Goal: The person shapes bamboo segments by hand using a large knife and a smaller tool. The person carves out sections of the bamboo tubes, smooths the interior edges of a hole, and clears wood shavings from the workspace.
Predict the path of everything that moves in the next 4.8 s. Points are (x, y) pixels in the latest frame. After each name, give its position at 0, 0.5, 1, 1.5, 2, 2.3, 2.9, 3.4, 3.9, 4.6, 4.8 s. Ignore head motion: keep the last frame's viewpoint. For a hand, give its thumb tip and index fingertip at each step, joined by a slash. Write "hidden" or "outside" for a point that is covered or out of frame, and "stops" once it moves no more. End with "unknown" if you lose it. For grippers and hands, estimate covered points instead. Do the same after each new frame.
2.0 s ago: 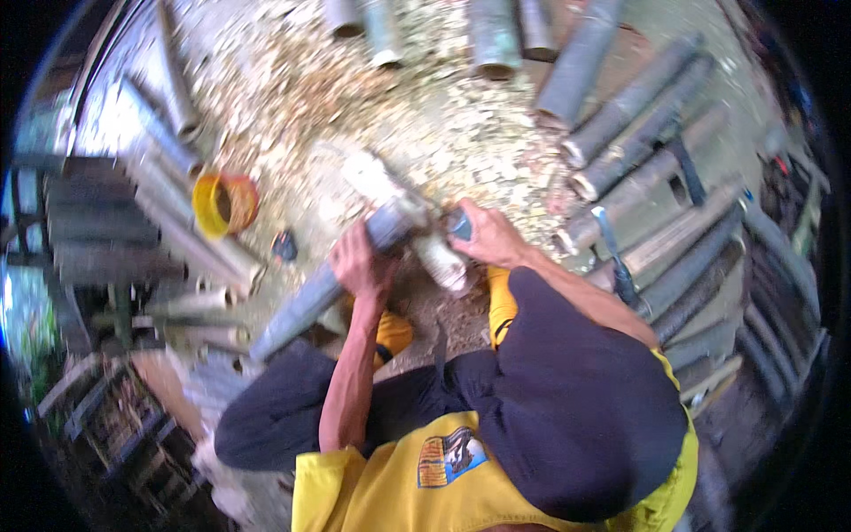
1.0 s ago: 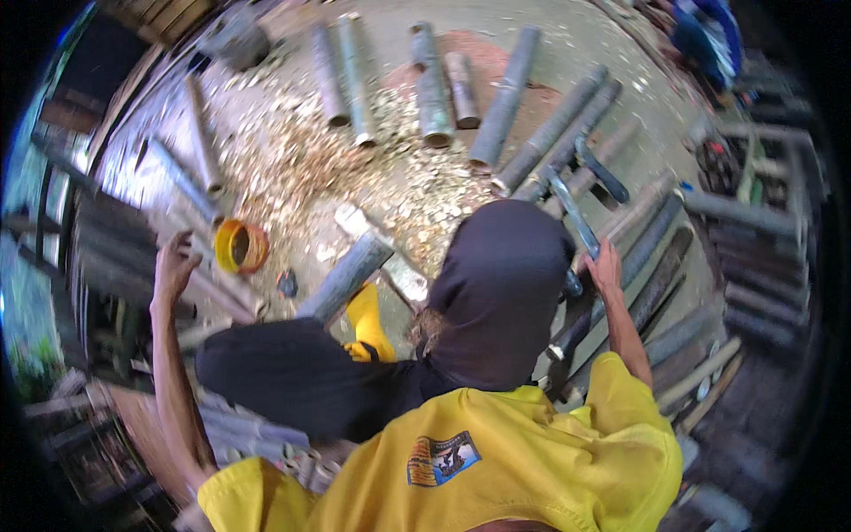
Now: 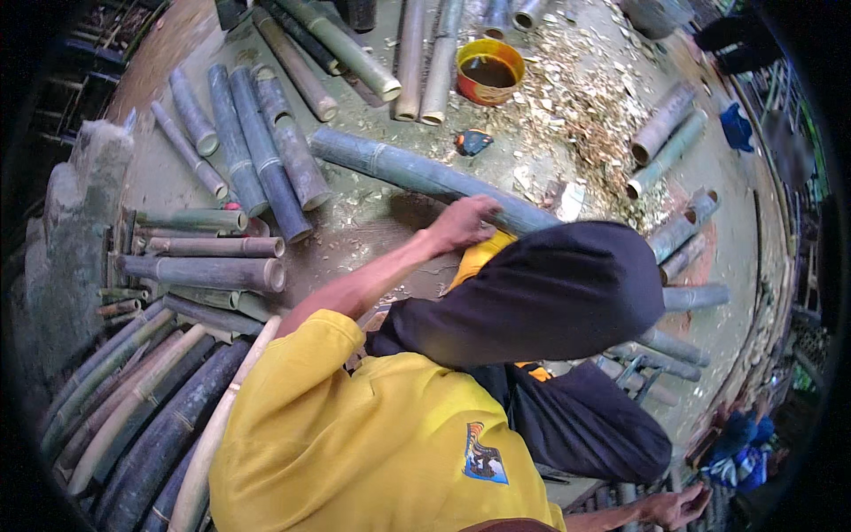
thick grey-blue bamboo tube: (432, 180) (448, 189) (490, 183) (481, 103) (255, 103) (242, 86) (220, 117) (222, 106) (281, 29) (582, 157) (573, 166)
pale wooden chopping block: (568, 202) (568, 202) (568, 202) (566, 221) (567, 209) (511, 230) (488, 233) (544, 173) (568, 195) stops
left hand: (490, 230)/(497, 209) (477, 228)/(492, 185) (485, 201)/(507, 157) (495, 151)/(475, 85) (306, 115)/(264, 98) (299, 103)/(265, 92) (319, 114)/(281, 100) (313, 109)/(277, 94) (310, 1)/outside (606, 195)/(579, 141) (596, 197)/(575, 150)
right hand: (705, 482)/(711, 486) (650, 392)/(659, 388) (517, 293)/(547, 277) (510, 276)/(560, 262) (529, 260)/(570, 236) (492, 284)/(526, 245) (514, 273)/(523, 234) (577, 209)/(577, 180) (646, 204)/(661, 188) (513, 245)/(561, 216) (506, 257)/(548, 225)

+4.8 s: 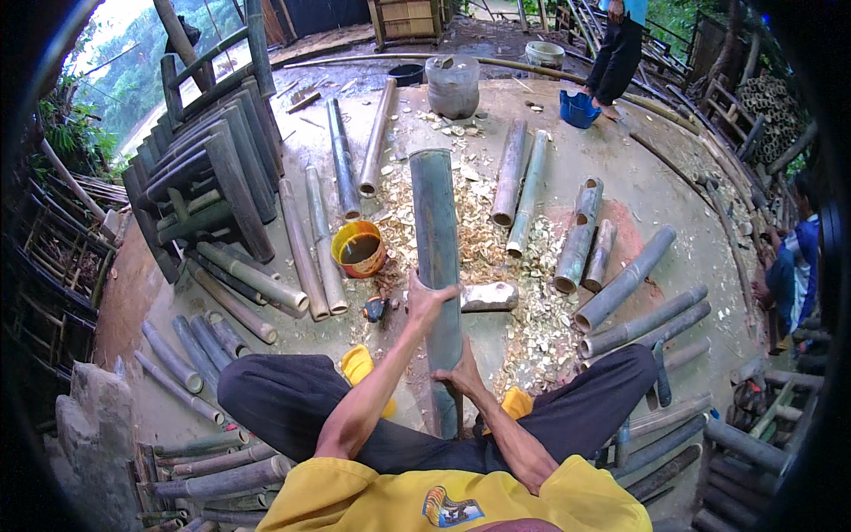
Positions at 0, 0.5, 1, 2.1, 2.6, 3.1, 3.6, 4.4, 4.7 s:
thick grey-blue bamboo tube: (440, 277) (446, 291) (456, 323) (469, 353) stops
large machete knife: (622, 440) (622, 440) (622, 440) hidden (624, 409) (641, 385) (575, 361) (562, 372) (551, 375)
left hand: (459, 287)/(429, 267) (457, 293)/(440, 280) (430, 330)/(419, 325) (428, 331)/(420, 324) (422, 340)/(417, 331) (464, 285)/(462, 274) (515, 275)/(558, 277) (513, 290)/(532, 290) (519, 289)/(518, 300)
right hand: (431, 373)/(453, 330) (431, 361)/(463, 329) (444, 364)/(471, 350) (605, 368)/(616, 354) (621, 440)/(636, 436) (618, 433)/(634, 427) (579, 439)/(602, 417) (574, 438)/(596, 414) (569, 442)/(591, 417)

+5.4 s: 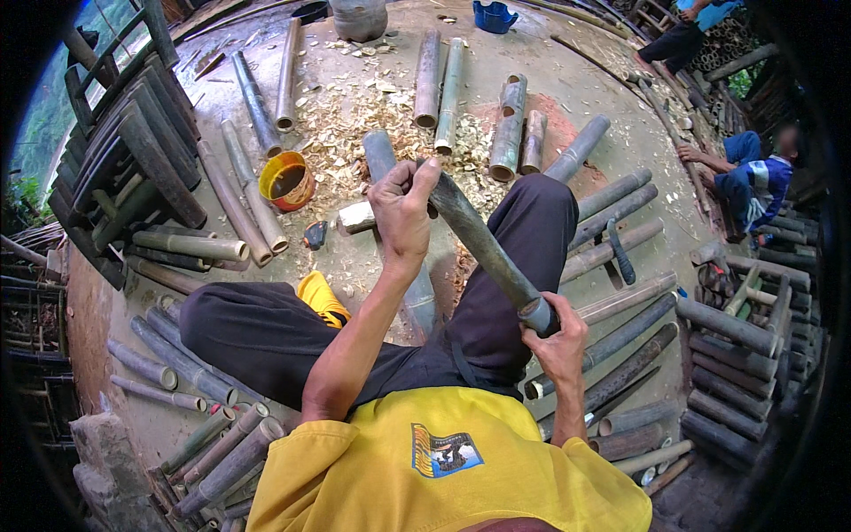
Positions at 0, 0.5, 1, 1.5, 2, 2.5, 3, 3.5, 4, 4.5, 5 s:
large machete knife: (492, 258) (484, 259) (474, 259) (466, 259) (466, 261) (468, 258) (450, 262) (433, 265) (420, 196) (387, 229) (413, 236)
left hand: (426, 160)/(428, 191) (411, 164)/(421, 177) (394, 154)/(404, 179) (383, 159)/(396, 161) (390, 155)/(400, 176) (395, 171)/(431, 154) (390, 179)/(391, 170) (348, 163)/(355, 171) (420, 242)/(420, 223) (381, 248)/(390, 256) (410, 252)/(416, 267)
right hand: (530, 326)/(544, 296) (522, 328)/(535, 299) (513, 326)/(528, 293) (509, 327)/(524, 295) (502, 330)/(517, 299) (497, 328)/(513, 298) (491, 328)/(506, 296) (482, 332)/(497, 301) (434, 304)/(471, 259) (596, 272)/(608, 260) (622, 268)/(631, 256)

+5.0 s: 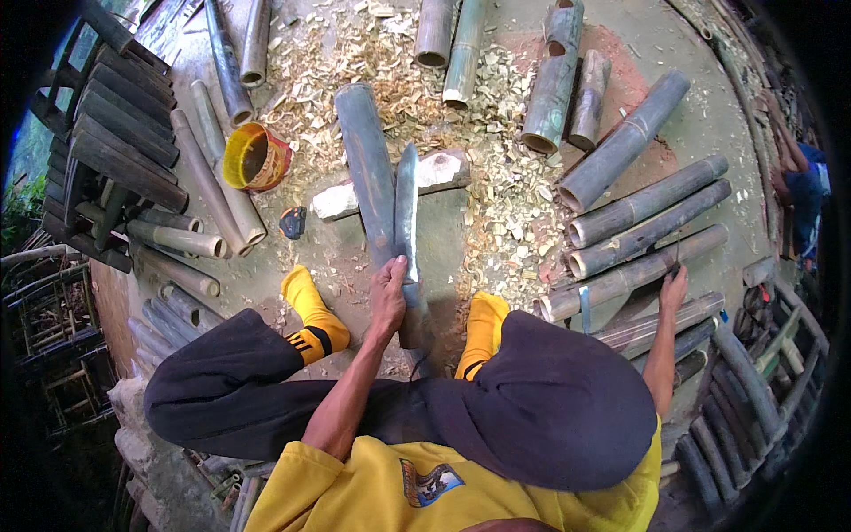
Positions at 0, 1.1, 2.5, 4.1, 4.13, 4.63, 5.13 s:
large machete knife: (408, 233) (457, 240) stops
small curved knife with black wrapped handle: (672, 270) (477, 228) (484, 194) (482, 182) stops
left hand: (402, 258)/(410, 273) (451, 255)/(458, 271) stops
right hand: (668, 276)/(681, 264) (480, 247)/(483, 211) (484, 211)/(485, 176) (482, 198)/(479, 165) (481, 197)/(478, 164) (484, 200)/(481, 165) (490, 199)/(487, 167)

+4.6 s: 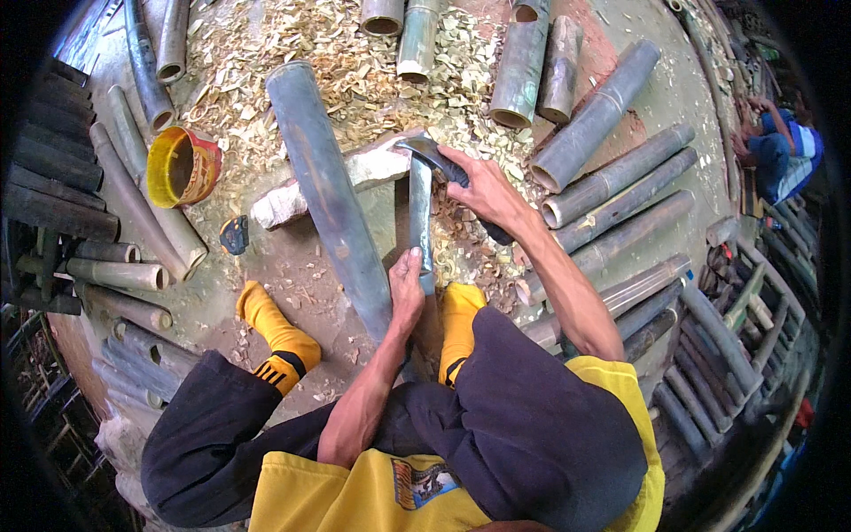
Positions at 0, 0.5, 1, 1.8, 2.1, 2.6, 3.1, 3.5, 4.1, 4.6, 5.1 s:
large machete knife: (420, 223) (421, 224) (419, 224) (419, 226) (419, 225) (417, 227) (417, 227) (417, 226) (418, 225) (413, 224) (444, 213)
small curved knife with black wrapped handle: (451, 169) (454, 167) (456, 177) (457, 205) (457, 207) (457, 207) (459, 193) (459, 193) (459, 170) (491, 156) (610, 216)
right hand: (452, 187)/(445, 147) (458, 185)/(451, 147) (460, 196)/(451, 155) (461, 222)/(452, 181) (462, 226)/(454, 184) (462, 226)/(453, 184) (462, 212)/(455, 173) (461, 213)/(453, 173) (455, 187)/(448, 146) (469, 175)/(471, 135) (599, 221)/(615, 197)

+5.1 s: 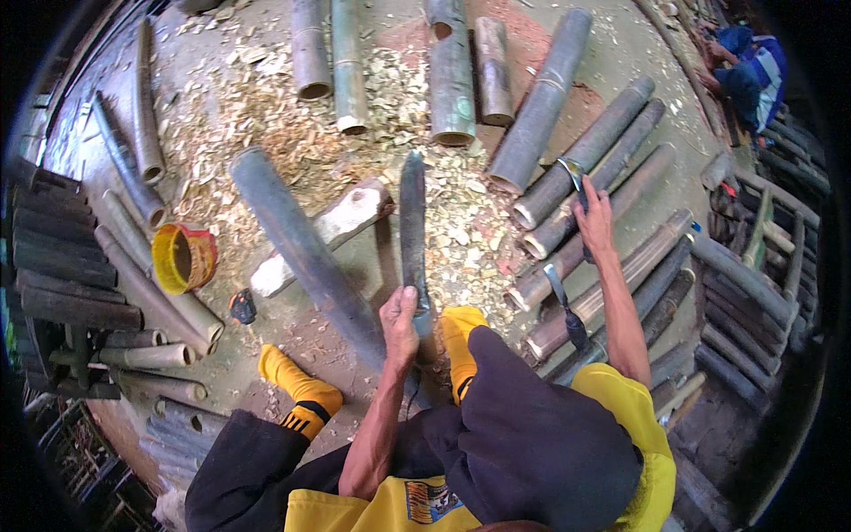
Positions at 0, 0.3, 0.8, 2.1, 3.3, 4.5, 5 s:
large machete knife: (414, 246) (416, 244) (392, 227) (372, 276) (391, 264) (384, 265) (385, 263)
left hand: (409, 288)/(422, 303) (414, 290)/(430, 302) (398, 250)/(385, 227) (284, 206)/(322, 206) (338, 218)/(316, 199) (291, 234)/(314, 210) (281, 230)/(295, 210)
right hand: (578, 205)/(587, 176) (576, 211)/(595, 184) (425, 334)/(418, 299) (442, 355)/(424, 322) (456, 316)/(464, 290) (465, 317)/(472, 285) (439, 317)/(447, 293)

